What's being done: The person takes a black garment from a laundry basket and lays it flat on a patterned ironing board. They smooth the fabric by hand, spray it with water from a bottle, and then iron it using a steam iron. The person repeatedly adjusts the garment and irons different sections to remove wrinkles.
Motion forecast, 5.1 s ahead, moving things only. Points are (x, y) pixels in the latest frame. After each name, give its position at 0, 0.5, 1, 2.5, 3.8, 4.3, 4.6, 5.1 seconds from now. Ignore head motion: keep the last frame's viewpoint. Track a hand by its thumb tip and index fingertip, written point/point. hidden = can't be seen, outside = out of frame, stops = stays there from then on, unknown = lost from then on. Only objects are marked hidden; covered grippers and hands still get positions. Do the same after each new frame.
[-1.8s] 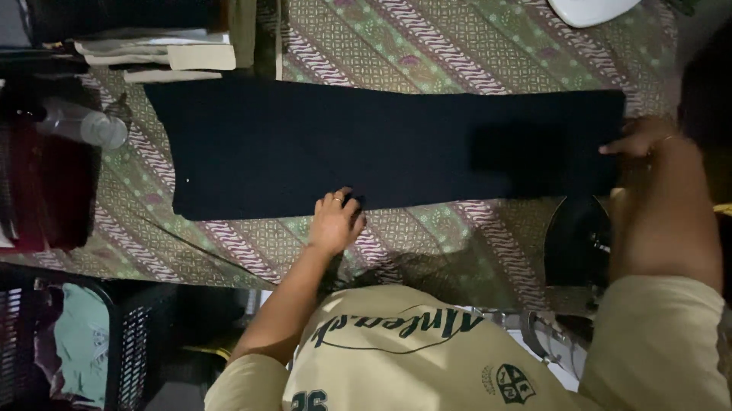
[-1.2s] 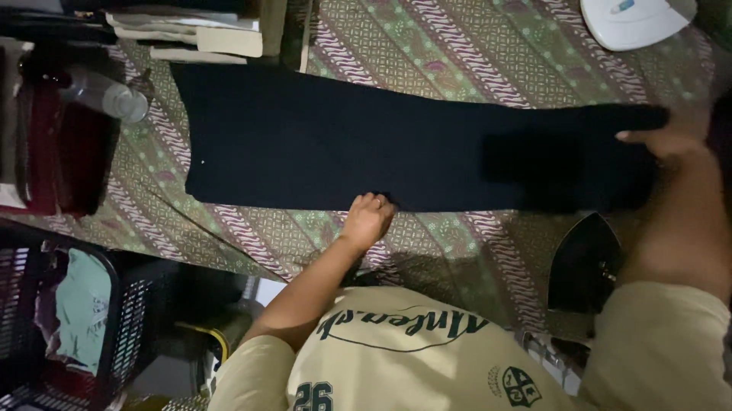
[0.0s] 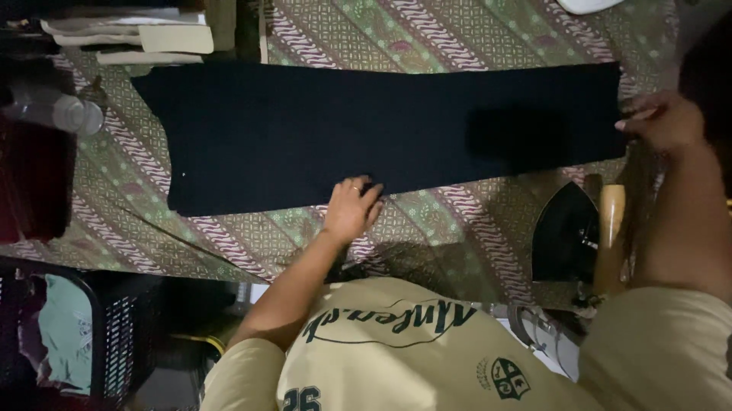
black garment: (380, 134) (363, 134) (355, 137) (324, 147) (300, 164) (316, 171) (334, 166) (333, 167)
left hand: (380, 204)/(380, 184) (405, 222)/(406, 183) (408, 230)/(406, 189) (158, 219)/(160, 222) (304, 219)/(293, 184) (367, 213)/(352, 179) (379, 212)/(363, 178) (383, 210)/(367, 174)
right hand: (620, 135)/(629, 116) (590, 97)/(596, 62) (587, 47)/(602, 53) (438, 176)/(435, 174) (482, 195)/(482, 202) (512, 130)/(525, 114) (528, 149)/(529, 138) (537, 118)/(549, 124)

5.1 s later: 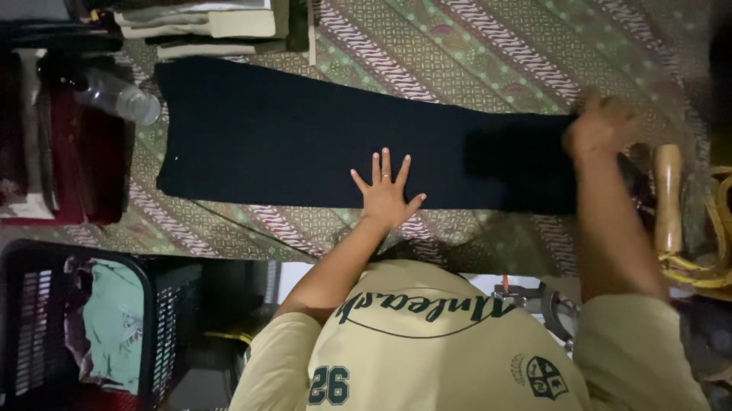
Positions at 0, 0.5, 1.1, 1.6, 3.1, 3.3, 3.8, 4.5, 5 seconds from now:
black garment: (368, 151) (374, 150) (365, 155) (380, 157) (372, 150) (371, 150) (373, 151) (381, 143) (383, 150)
steam iron with wooden handle: (654, 203) (620, 191) (649, 193) stops
left hand: (421, 194)/(405, 157) (422, 190)/(404, 152) (426, 179)/(408, 146) (432, 126)/(433, 110) (457, 176)/(451, 137) (454, 176)/(448, 136) (463, 190)/(457, 142) (490, 201)/(486, 196) (483, 208)/(499, 197)
right hand: (589, 99)/(600, 106) (643, 172)/(684, 147) (590, 124)/(605, 121) (591, 140)/(609, 133) (557, 165)/(603, 150) (559, 168)/(595, 151) (572, 179)/(588, 158) (566, 190)/(574, 169) (561, 195)/(569, 185)

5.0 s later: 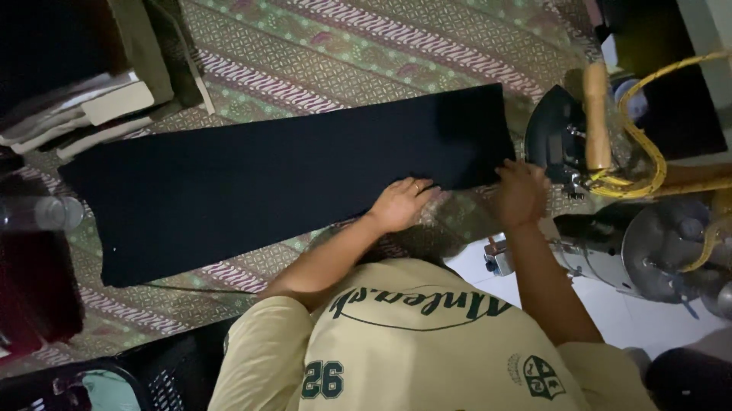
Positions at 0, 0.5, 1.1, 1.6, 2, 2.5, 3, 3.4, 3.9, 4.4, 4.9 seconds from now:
black garment: (300, 177) (292, 182) (291, 179) (253, 198) (212, 216) (188, 226) (212, 233) (212, 233) (212, 233) (256, 222) (274, 211)
clear spray bottle: (37, 212) (37, 212) (37, 212) (37, 212) (37, 212) (37, 212) (69, 179) (156, 212) (235, 260) (242, 256) (243, 254)
left hand: (427, 200)/(438, 186) (426, 198)/(417, 156) (429, 204)/(424, 163) (375, 178)/(355, 150) (217, 206)/(185, 194) (182, 208)/(148, 199) (104, 180)/(76, 188) (188, 234)/(153, 216) (214, 262)/(207, 242) (162, 257)/(141, 254) (166, 256)/(145, 252)
right hand: (495, 168)/(500, 156) (445, 186)/(466, 144) (484, 107)/(504, 97) (431, 152)/(452, 123) (418, 154)/(444, 127) (321, 182)/(325, 153) (253, 220)/(245, 195) (206, 223)/(209, 179) (232, 224)/(225, 197) (224, 226)/(224, 210) (229, 220)/(234, 208)

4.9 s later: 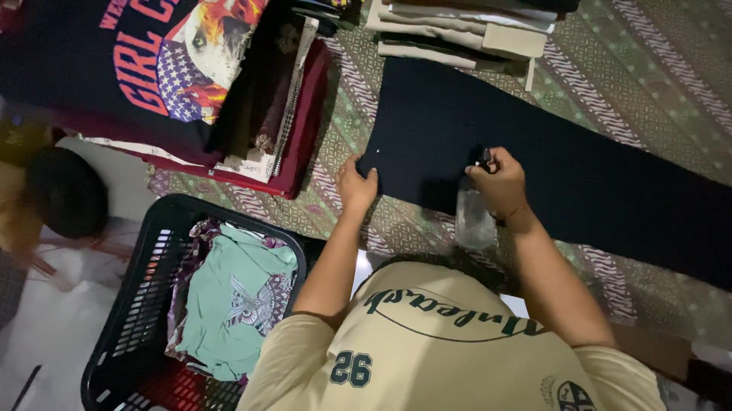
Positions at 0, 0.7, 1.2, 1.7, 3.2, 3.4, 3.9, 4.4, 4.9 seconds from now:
black garment: (572, 185) (571, 177) (573, 168) stops
clear spray bottle: (475, 208) (480, 201) (514, 218) (579, 247) (612, 231) (575, 234) (505, 250) (480, 219) (539, 200)
left hand: (376, 171)/(361, 158) (376, 168)/(355, 153) (384, 162)/(369, 137) (419, 167)/(409, 142) (444, 188)/(431, 169) (412, 182)/(398, 165) (363, 161)/(346, 151) (360, 159)/(348, 147) (370, 161)/(352, 148)
right hand: (473, 169)/(484, 161) (486, 159)/(494, 155) (536, 173)/(544, 174) (609, 204)/(614, 211) (614, 182)/(620, 184) (577, 184)/(578, 184) (487, 207)/(496, 196) (471, 172)/(481, 178) (562, 155)/(570, 164)

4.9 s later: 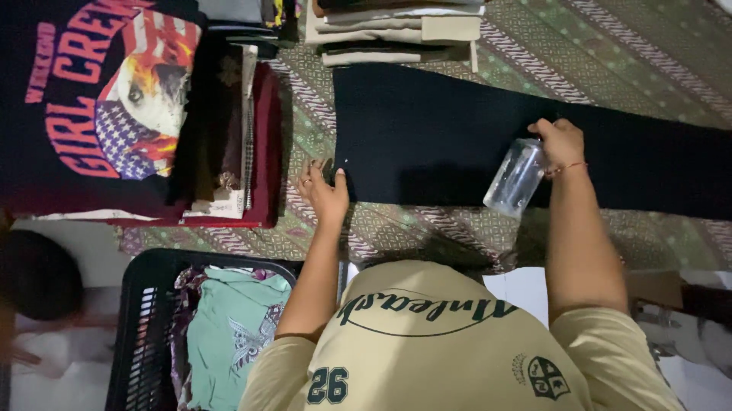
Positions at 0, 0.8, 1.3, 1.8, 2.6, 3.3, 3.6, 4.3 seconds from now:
clear spray bottle: (516, 175) (526, 201) (607, 208) (530, 179) (461, 159) (434, 129) (358, 106) (313, 113)
left hand: (343, 170)/(323, 161) (346, 172)/(328, 156) (362, 172)/(346, 156) (364, 183)/(345, 169) (357, 188)/(336, 177) (349, 183)/(332, 171) (344, 183)/(325, 170) (393, 173)/(381, 152)
right hand: (529, 127)/(539, 133) (542, 158)/(549, 166) (655, 170)/(648, 168) (527, 132)/(537, 134) (433, 121)/(439, 119) (413, 86)/(418, 78) (352, 65)/(363, 38) (471, 139)/(489, 110)

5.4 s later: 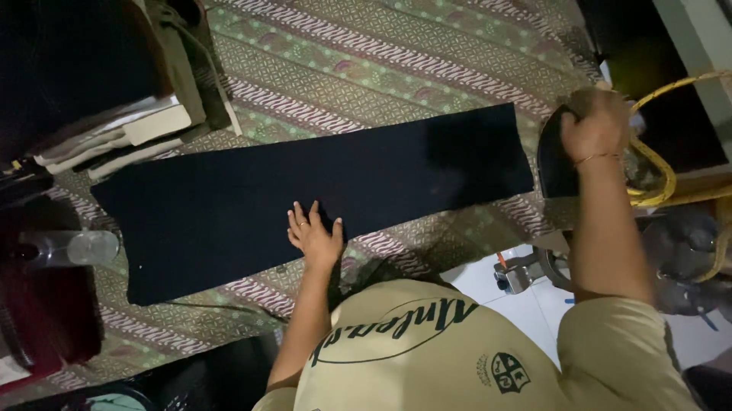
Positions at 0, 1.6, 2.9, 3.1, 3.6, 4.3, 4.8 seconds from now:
steam iron with wooden handle: (578, 146) (467, 136) (425, 187) (439, 193) (509, 132) (325, 165) (250, 181)
left hand: (339, 221)/(314, 204) (340, 214)/(315, 197) (305, 213)/(285, 199) (308, 210)/(288, 197) (308, 219)/(283, 207) (286, 233)/(256, 219) (273, 241)/(245, 230)
right hand: (566, 115)/(586, 95) (484, 100)/(491, 100) (428, 183)/(425, 174) (450, 180)/(453, 183) (526, 116)/(533, 104) (350, 129)/(349, 125) (279, 139)/(278, 140)

